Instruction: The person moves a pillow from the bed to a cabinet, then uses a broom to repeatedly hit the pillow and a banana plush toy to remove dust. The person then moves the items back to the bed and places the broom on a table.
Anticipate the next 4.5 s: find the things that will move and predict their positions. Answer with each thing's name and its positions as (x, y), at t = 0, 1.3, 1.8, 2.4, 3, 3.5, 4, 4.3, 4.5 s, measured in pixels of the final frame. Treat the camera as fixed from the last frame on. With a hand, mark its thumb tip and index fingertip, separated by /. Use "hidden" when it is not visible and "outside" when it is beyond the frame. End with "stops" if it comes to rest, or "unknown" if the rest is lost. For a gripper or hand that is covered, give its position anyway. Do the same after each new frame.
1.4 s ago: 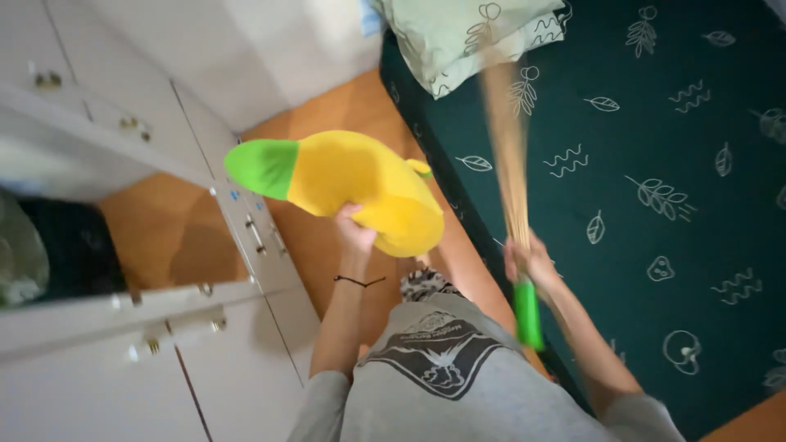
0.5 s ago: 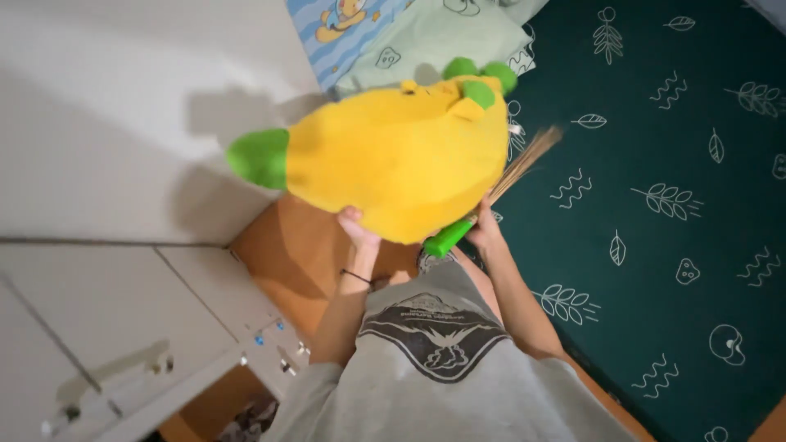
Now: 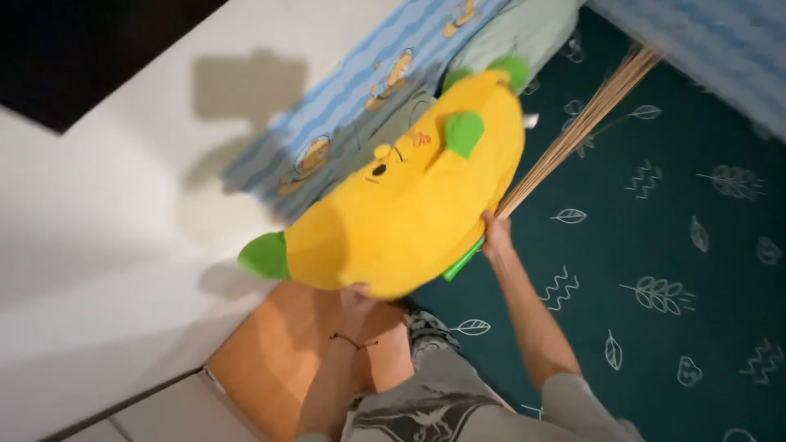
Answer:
yellow banana plush toy: (399, 203) (375, 174) (375, 174) hidden hidden hidden hidden hidden hidden
stick broom with green handle: (547, 163) (421, 134) (225, 366) outside outside outside outside outside outside
left hand: (365, 277)/(367, 261) (360, 271)/(352, 260) outside outside outside outside outside outside outside
right hand: (481, 212)/(485, 202) (372, 249)/(369, 254) (361, 424)/(351, 421) outside outside outside outside outside outside

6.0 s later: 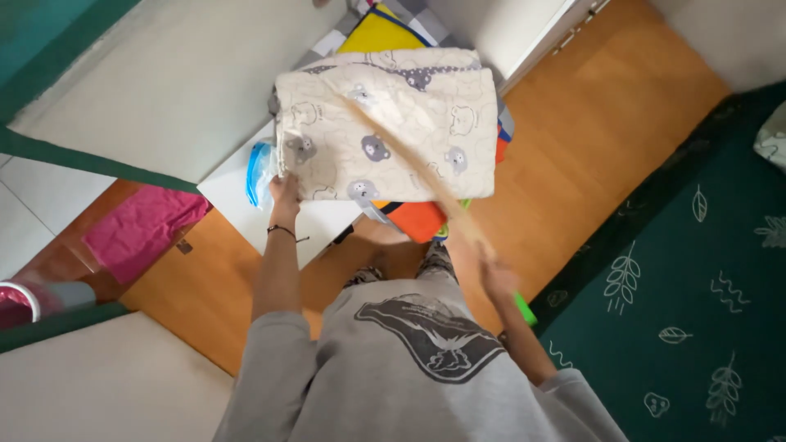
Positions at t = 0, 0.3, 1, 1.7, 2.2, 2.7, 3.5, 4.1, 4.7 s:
stick broom with green handle: (436, 190) (490, 197) (466, 241) (553, 340) (568, 421) (544, 327) (431, 175) (421, 237) (506, 353)
cream bear-print pillow: (383, 129) (383, 128) (386, 136) hidden hidden hidden (416, 102) (417, 107) (462, 103)
left hand: (296, 170)/(292, 169) (298, 182)/(297, 185) (311, 171)/(302, 177) unknown
right hand: (482, 264)/(483, 244) (506, 295)/(514, 277) (466, 313)/(477, 292) (504, 392)/(513, 384) (499, 432)/(488, 425) (452, 357)/(455, 351) (365, 255)/(386, 242) (391, 281)/(415, 272) (441, 358)/(444, 353)

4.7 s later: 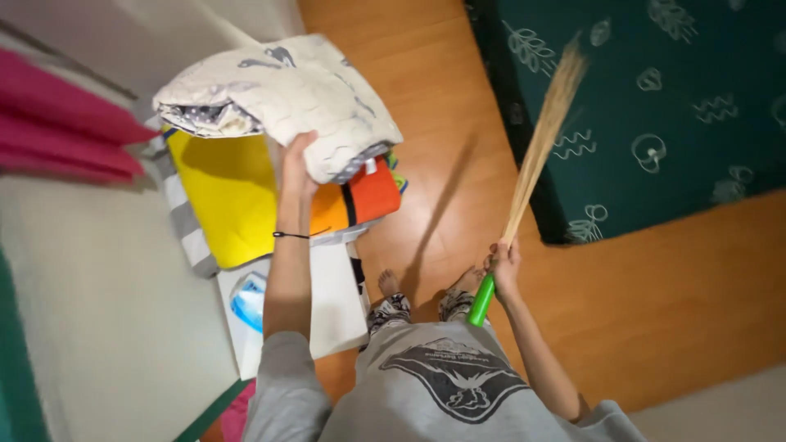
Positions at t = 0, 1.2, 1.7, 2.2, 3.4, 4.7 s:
stick broom with green handle: (528, 182) (690, 282) (742, 231) hidden outside (553, 135)
cream bear-print pillow: (289, 101) (635, 186) (719, 105) (766, 119) (694, 126) (645, 134)
left hand: (312, 137)/(314, 124) (742, 202)/(748, 205) outside outside (638, 219)/(618, 211) (590, 166)/(582, 174)
right hand: (502, 240)/(500, 236) (667, 265)/(646, 256) (720, 213)/(698, 207) outside outside (702, 132)/(717, 124)

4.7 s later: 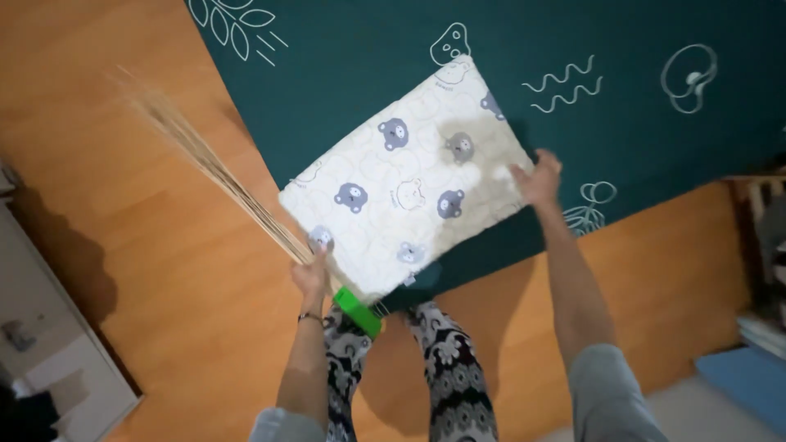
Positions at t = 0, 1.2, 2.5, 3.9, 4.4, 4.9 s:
stick broom with green handle: (252, 206) (300, 169) outside outside outside outside
cream bear-print pillow: (409, 184) (424, 196) (462, 145) stops
left hand: (327, 246)/(320, 257) (342, 240)/(332, 232) outside outside outside outside
right hand: (510, 167)/(537, 150) (447, 209)/(448, 184) outside outside outside outside

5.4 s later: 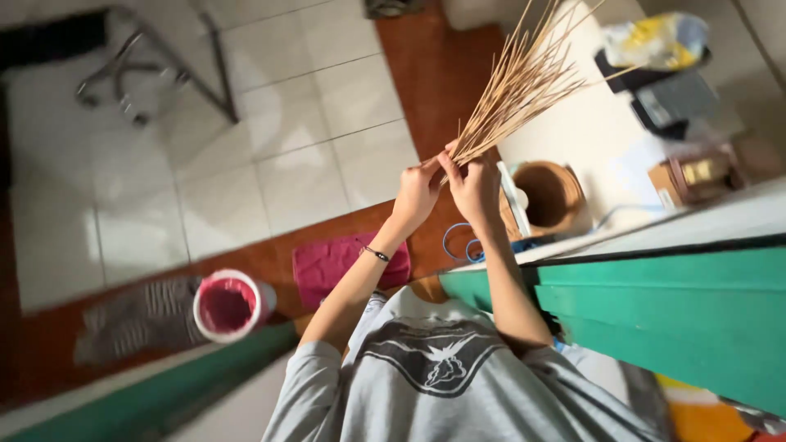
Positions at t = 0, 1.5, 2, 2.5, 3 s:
stick broom with green handle: (491, 129) hidden (549, 159) (549, 159) hidden
left hand: (438, 175)/(447, 153) (596, 150)/(621, 121) (514, 181)/(547, 160) (447, 310)/(483, 316) outside
right hand: (442, 155)/(450, 150) (596, 157)/(629, 164) (524, 182)/(565, 180) (458, 317)/(487, 340) outside

